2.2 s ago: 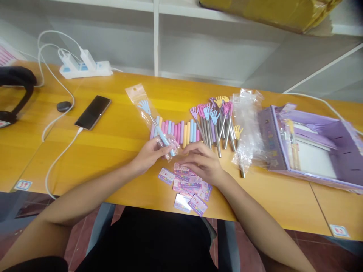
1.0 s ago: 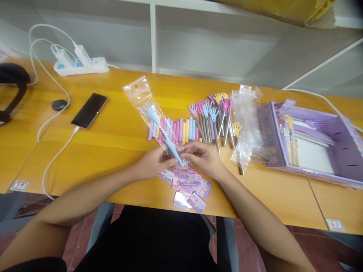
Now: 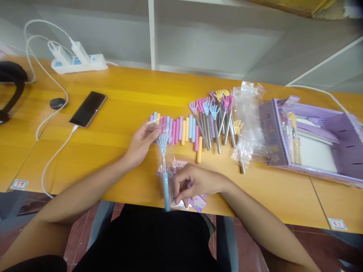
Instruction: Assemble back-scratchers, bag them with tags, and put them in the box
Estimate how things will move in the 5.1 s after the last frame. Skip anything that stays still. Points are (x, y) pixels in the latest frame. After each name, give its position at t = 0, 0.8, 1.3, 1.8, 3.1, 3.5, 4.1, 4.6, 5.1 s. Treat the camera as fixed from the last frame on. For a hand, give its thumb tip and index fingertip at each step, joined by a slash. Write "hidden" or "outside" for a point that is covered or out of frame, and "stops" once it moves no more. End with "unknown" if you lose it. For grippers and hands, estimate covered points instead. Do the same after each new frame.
blue back-scratcher in clear bag: (164, 168) (160, 173) (157, 197) (161, 201) (162, 205) (159, 206) (160, 204) (162, 202) (164, 200)
pink paper tag: hidden (180, 163) (181, 163) (182, 153) (181, 154) (175, 162) (178, 159) (177, 162) (177, 158)
left hand: (161, 130)/(158, 132) (161, 131)/(157, 130) (168, 139)/(167, 150) (177, 158)/(177, 159) (175, 163)/(171, 167) (176, 166)/(176, 167) (175, 163)/(183, 154) (175, 165)/(182, 145) (178, 166)/(183, 152)
right hand: (175, 203)/(178, 199) (180, 169)/(181, 157) (181, 175)/(183, 169) (182, 153)/(186, 151) (181, 157)/(182, 148) (180, 164)/(177, 149) (185, 152)/(185, 144) (186, 150)/(186, 142) (183, 160)/(180, 150)

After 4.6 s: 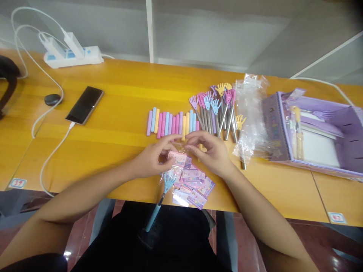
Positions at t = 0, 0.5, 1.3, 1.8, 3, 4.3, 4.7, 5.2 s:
blue back-scratcher in clear bag: (162, 199) (164, 197) (165, 198) (165, 199) (211, 125) (292, 126) (303, 120) (303, 120)
pink paper tag: (177, 159) (177, 155) (178, 152) (179, 154) (198, 57) (303, 88) (314, 87) (314, 87)
pile of pink and purple tags: (192, 185) (192, 185) (192, 185) (192, 185) (192, 185) (192, 185) (192, 185) (182, 178)
left hand: (175, 162)/(182, 141) (178, 162)/(183, 149) (177, 158)/(178, 146) (175, 160)/(178, 149) (149, 123)/(156, 118) (164, 141)/(166, 140) (162, 141)/(155, 144) (167, 139)/(161, 146)
right hand: (185, 146)/(185, 138) (183, 156)/(180, 146) (177, 159)/(175, 144) (181, 162)/(171, 149) (213, 132)/(207, 136) (291, 128)/(297, 122) (250, 144)/(247, 145) (172, 203)/(169, 176)

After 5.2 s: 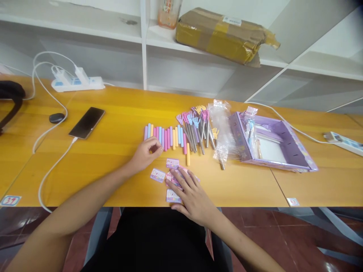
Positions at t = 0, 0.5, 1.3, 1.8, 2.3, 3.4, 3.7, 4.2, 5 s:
pile of pink and purple tags: (176, 181) (177, 172) stops
purple handle grip: (146, 133) (146, 133) (146, 132) (144, 133) (151, 134) (167, 143) (168, 147) (171, 149) (172, 150)
purple-claw telescopic back-scratcher rod: hidden hidden hidden hidden hidden (205, 131) (213, 141) (210, 146) (210, 149)
left hand: (163, 147)/(158, 153) (143, 133)/(143, 131) (145, 138)/(143, 133) (141, 138)/(141, 136) (147, 137)/(145, 142) (163, 148)/(161, 148) (164, 152)/(166, 149) (165, 153)/(170, 148) (164, 158)/(175, 153)
right hand: (170, 206)/(166, 180) (196, 142)/(192, 134) (206, 129)/(210, 128) (189, 138)/(196, 142) (188, 140)/(193, 142) (203, 129)/(204, 136) (199, 135)/(193, 142) (193, 141)/(190, 147) (190, 146)/(191, 154)

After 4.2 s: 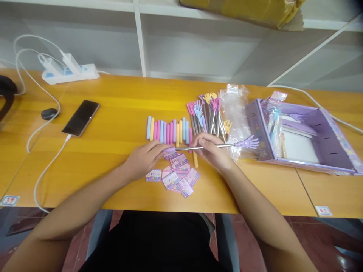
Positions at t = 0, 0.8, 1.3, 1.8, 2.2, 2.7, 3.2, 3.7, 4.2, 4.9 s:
purple handle grip: (168, 151) (170, 154) (171, 160) (166, 149) (165, 152) (166, 156) (166, 157) (162, 145) (165, 167) (105, 169)
purple-claw telescopic back-scratcher rod: (220, 146) (220, 150) (216, 155) (199, 141) (193, 146) (190, 150) (188, 152) (192, 136) (188, 166) (199, 168)
left hand: (164, 153)/(170, 147) (163, 159)/(176, 154) (169, 165)/(178, 158) (165, 154)/(169, 147) (165, 155)/(169, 149) (167, 158)/(171, 153) (168, 158)/(172, 153) (164, 146)/(166, 143) (164, 172)/(167, 166) (106, 170)/(114, 167)
right hand: (198, 140)/(194, 146) (194, 146)/(195, 155) (185, 153)/(187, 162) (230, 124)/(208, 135) (219, 130)/(198, 143) (213, 135)/(196, 149) (209, 138)/(193, 150) (201, 143)/(210, 116) (201, 166)/(194, 164) (280, 168)/(271, 168)

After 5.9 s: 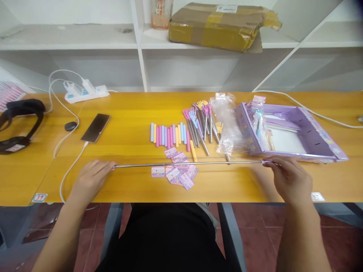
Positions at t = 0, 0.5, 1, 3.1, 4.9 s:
purple handle grip: (112, 167) (162, 171) (157, 175) (168, 182) hidden
purple-claw telescopic back-scratcher rod: (193, 163) (180, 169) (182, 172) (194, 178) (214, 177)
left hand: (109, 169)/(116, 166) (163, 172)/(165, 172) (159, 176)/(160, 174) (171, 184)/(170, 180) unknown
right hand: (269, 162)/(267, 164) (199, 170)/(186, 165) (189, 170)/(190, 170) (203, 173)/(202, 187) (281, 165)/(287, 175)

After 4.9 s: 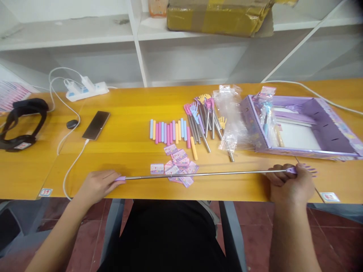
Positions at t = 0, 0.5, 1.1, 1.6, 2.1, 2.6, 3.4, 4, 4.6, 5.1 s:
purple handle grip: hidden (167, 148) (150, 135) (148, 136) (165, 144) (170, 143) hidden hidden hidden hidden
purple-claw telescopic back-scratcher rod: (216, 174) (193, 139) (164, 122) (164, 122) (180, 127) (184, 127) (173, 137) stops
clear plastic bag: hidden hidden (231, 128) (233, 125) (169, 152) (164, 148) (127, 125) (134, 127) (146, 126) (142, 126)
right hand: (289, 162)/(295, 173) (212, 122)/(205, 139) (229, 119)/(238, 114) (241, 117)/(240, 117) (174, 151)/(164, 152) (175, 139)/(172, 138) (182, 142)/(185, 147) stops

